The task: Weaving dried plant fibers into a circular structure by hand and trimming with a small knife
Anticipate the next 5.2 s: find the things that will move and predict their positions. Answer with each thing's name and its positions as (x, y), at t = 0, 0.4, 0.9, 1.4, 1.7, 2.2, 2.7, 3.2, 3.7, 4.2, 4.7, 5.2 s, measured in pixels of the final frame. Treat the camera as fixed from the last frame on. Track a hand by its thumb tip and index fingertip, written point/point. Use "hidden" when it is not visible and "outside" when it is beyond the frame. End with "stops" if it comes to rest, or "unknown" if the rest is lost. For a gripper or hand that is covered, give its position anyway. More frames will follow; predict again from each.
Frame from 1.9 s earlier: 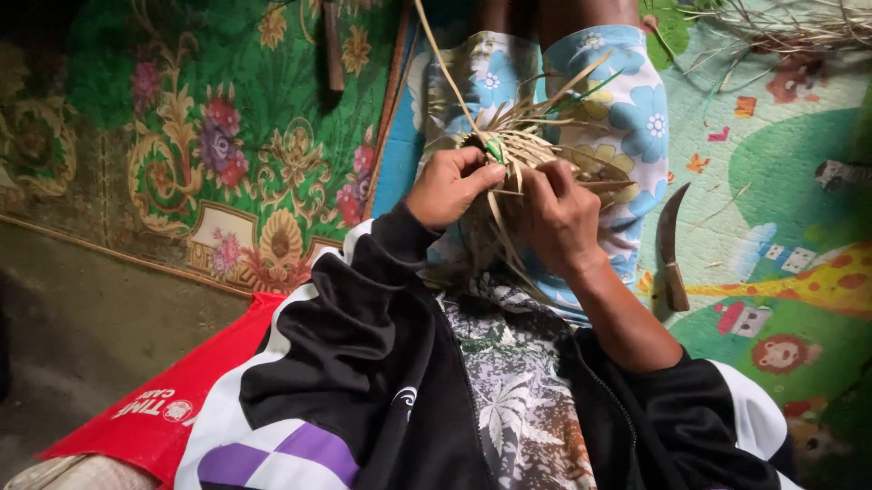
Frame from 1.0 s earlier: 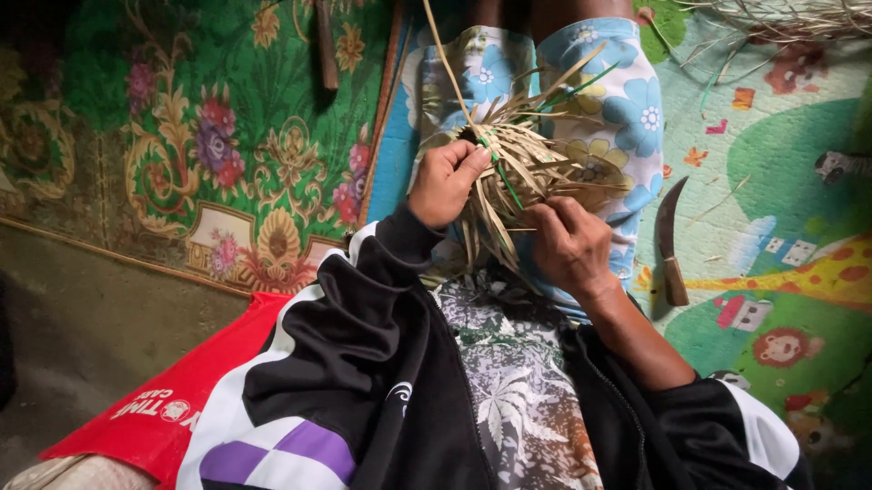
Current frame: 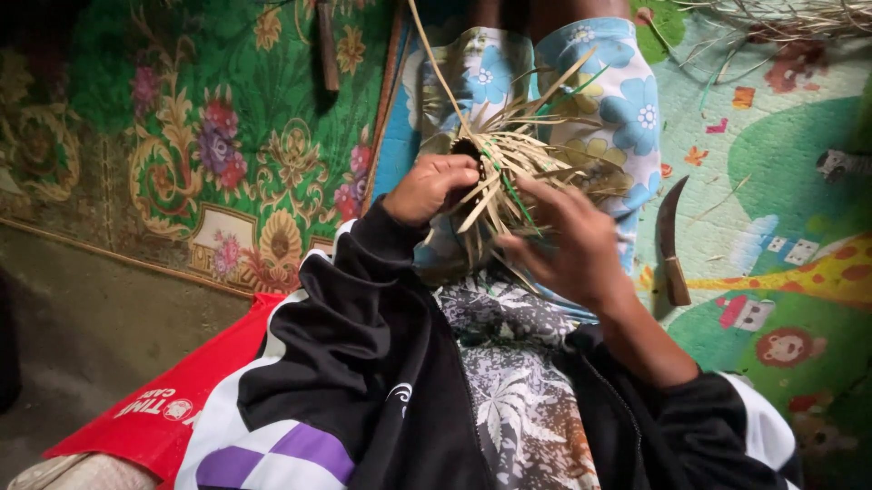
woven plant fiber basket with loose strands: (496, 161) (495, 167) (503, 171) (496, 167) (495, 165) (495, 165) (495, 166) (497, 162) (498, 168) (500, 167) (505, 154) (504, 144)
left hand: (475, 171)/(479, 183) (495, 178)/(485, 190) (503, 195)/(500, 181) (505, 202)/(495, 186) (510, 195)/(497, 185) (483, 173)/(481, 185) (487, 175)/(486, 188) (483, 171)/(482, 191) (487, 176)/(483, 195) (490, 169)/(486, 198) (512, 175)/(509, 189) (481, 143)/(480, 163)
right hand: (503, 233)/(520, 178) (532, 207)/(531, 205) (670, 270)/(648, 300) (530, 186)/(515, 162) (527, 191)/(513, 168) (522, 212)/(506, 189) (526, 211)/(504, 193) (519, 212)/(496, 191) (521, 215)/(496, 195) (513, 207)/(507, 187) (527, 194)/(517, 175) (531, 197)/(542, 174)

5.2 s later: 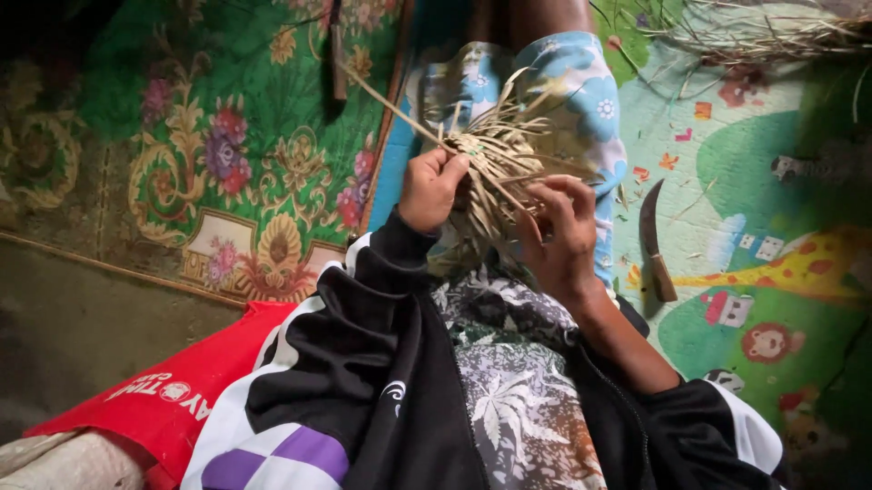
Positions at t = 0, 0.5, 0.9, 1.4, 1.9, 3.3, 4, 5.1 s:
woven plant fiber basket with loose strands: (489, 158) (480, 172) (473, 165) (445, 181) (456, 182) (504, 171) stops
small curved knife with wooden handle: (651, 245) (651, 245) (651, 245) (651, 245) (651, 245) (661, 237) (612, 151) (569, 138)
left hand: (467, 158)/(467, 178) (485, 172)/(486, 187) (449, 162)/(465, 141) (471, 173)/(481, 175) (354, 55)/(355, 43) (496, 150)/(501, 149) (506, 162)/(514, 152) (537, 175)/(537, 177)
right hand: (516, 208)/(526, 186) (519, 214)/(504, 200) (509, 208)/(490, 193) (500, 219)/(483, 206) (497, 221)/(492, 203) (664, 232)/(663, 228) (601, 158)/(583, 177) (556, 150)/(553, 214)

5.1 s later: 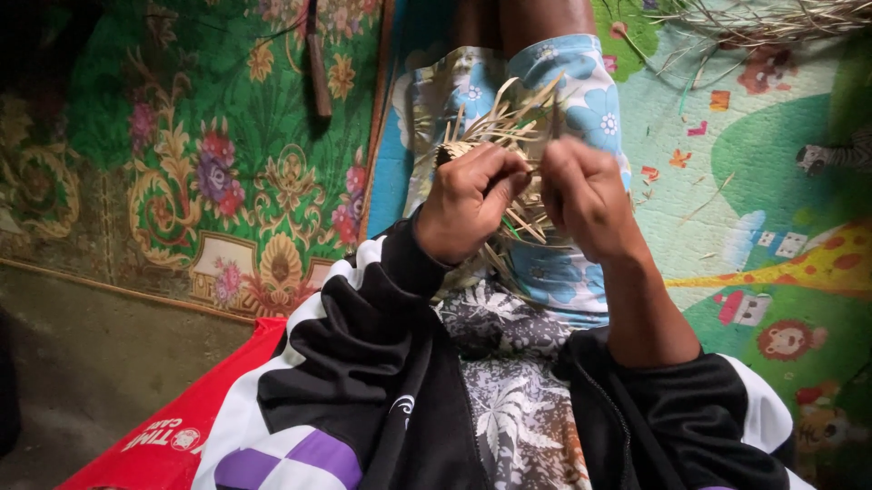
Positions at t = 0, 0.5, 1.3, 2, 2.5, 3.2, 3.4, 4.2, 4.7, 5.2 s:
woven plant fiber basket with loose strands: (488, 161) (488, 161) (462, 163) (458, 173) (458, 174) (457, 174) (458, 172) (463, 170) (466, 168) (460, 163)
small curved knife with wooden handle: (556, 133) (664, 155) (640, 239) stops
left hand: (528, 171)/(529, 173) (503, 150)/(505, 153) (484, 174)/(473, 168) (448, 160)/(438, 162) (446, 158)/(440, 164) (446, 159)/(437, 169) (445, 158)/(438, 167) (455, 167)/(444, 164) (456, 161)/(449, 166) (473, 183)/(451, 176)
right hand: (548, 144)/(549, 210) (657, 156)/(651, 183) (492, 187)/(488, 175) (494, 214)/(480, 190) (500, 213)/(484, 192) (497, 216)/(486, 199) (498, 221)/(489, 202) (496, 223)/(487, 207) (496, 220)/(488, 203) (490, 206)/(476, 196)

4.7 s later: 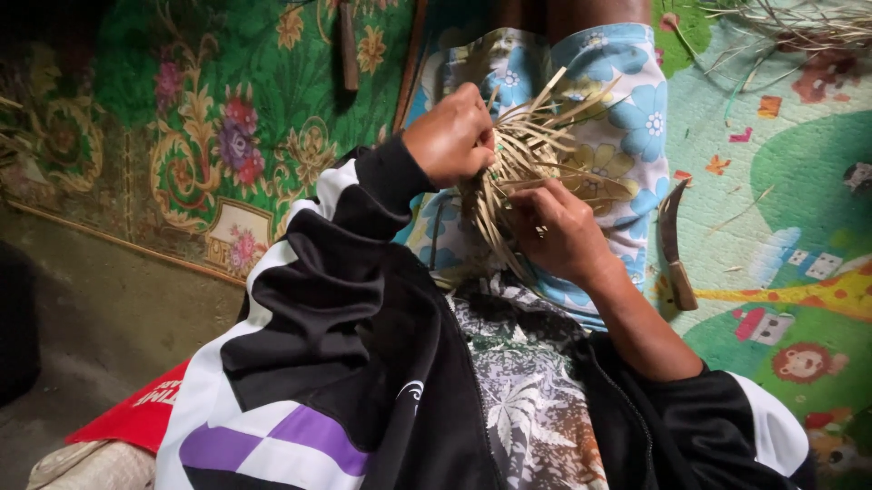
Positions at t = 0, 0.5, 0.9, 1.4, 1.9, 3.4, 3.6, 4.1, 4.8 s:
left hand: (485, 150)/(477, 155) (499, 174)/(477, 166) (488, 153)/(495, 148) (516, 171)/(521, 163) (518, 170)/(516, 164) (521, 168)/(519, 166) (522, 167)/(520, 165) (521, 158)/(515, 160) (512, 155)/(508, 153)
right hand: (519, 215)/(514, 197) (515, 200)/(503, 188) (619, 196)/(611, 180) (532, 162)/(532, 158) (530, 162)/(524, 158) (529, 164)/(521, 172) (532, 166)/(522, 173) (528, 175)/(532, 161) (509, 211)/(522, 213)

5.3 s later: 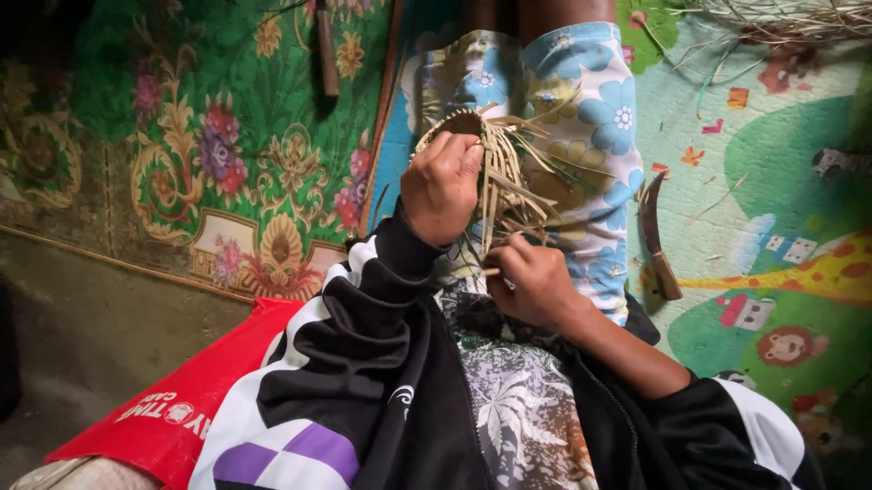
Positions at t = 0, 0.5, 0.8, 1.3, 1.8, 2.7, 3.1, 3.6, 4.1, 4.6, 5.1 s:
woven plant fiber basket with loose strands: (480, 147) (475, 145) (473, 143) (480, 144) (483, 149) (494, 151) (497, 152) (491, 150) stops
left hand: (478, 144)/(478, 146) (488, 151)/(475, 163) (475, 135)/(470, 160) (477, 178)/(488, 157) (484, 185)/(497, 159) (490, 133)/(484, 171) (494, 138)/(487, 180) (498, 157)/(504, 175) (501, 154)/(499, 167) (487, 144)/(484, 169) (489, 141)/(485, 172)
right hand: (488, 269)/(486, 257) (486, 227)/(486, 243) (478, 322)/(493, 317) (500, 193)/(509, 186) (506, 212)/(509, 213) (464, 281)/(459, 274) (525, 225)/(541, 193) (520, 204)/(537, 195) (532, 210)/(509, 192) (525, 195)/(496, 170) (523, 192)/(503, 169)

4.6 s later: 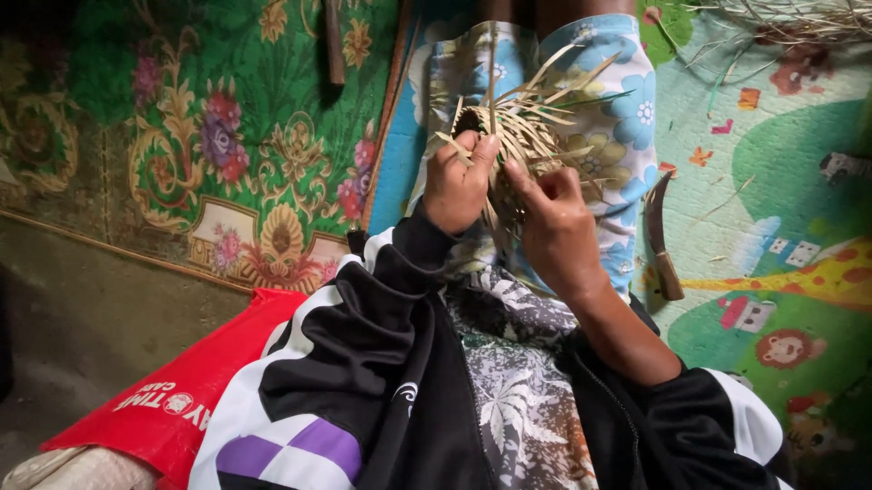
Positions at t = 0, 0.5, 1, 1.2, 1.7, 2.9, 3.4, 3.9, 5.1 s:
woven plant fiber basket with loose strands: (501, 139) (501, 140) (503, 141) (503, 141) (509, 140) (497, 147) (499, 150) (497, 145) (537, 156)
left hand: (494, 139)/(490, 163) (498, 135)/(492, 167) (504, 138)/(496, 170) (503, 136)/(497, 169) (502, 138)/(499, 175) (488, 134)/(488, 173) (493, 141)/(493, 179) (483, 137)/(491, 170) (533, 169)/(532, 206)
right hand: (532, 192)/(504, 165) (529, 189)/(511, 164) (533, 189)/(511, 165) (534, 187)/(510, 162) (525, 176)/(522, 169) (522, 210)/(525, 209) (524, 195)/(527, 206) (525, 205)/(531, 214) (565, 200)/(564, 203)

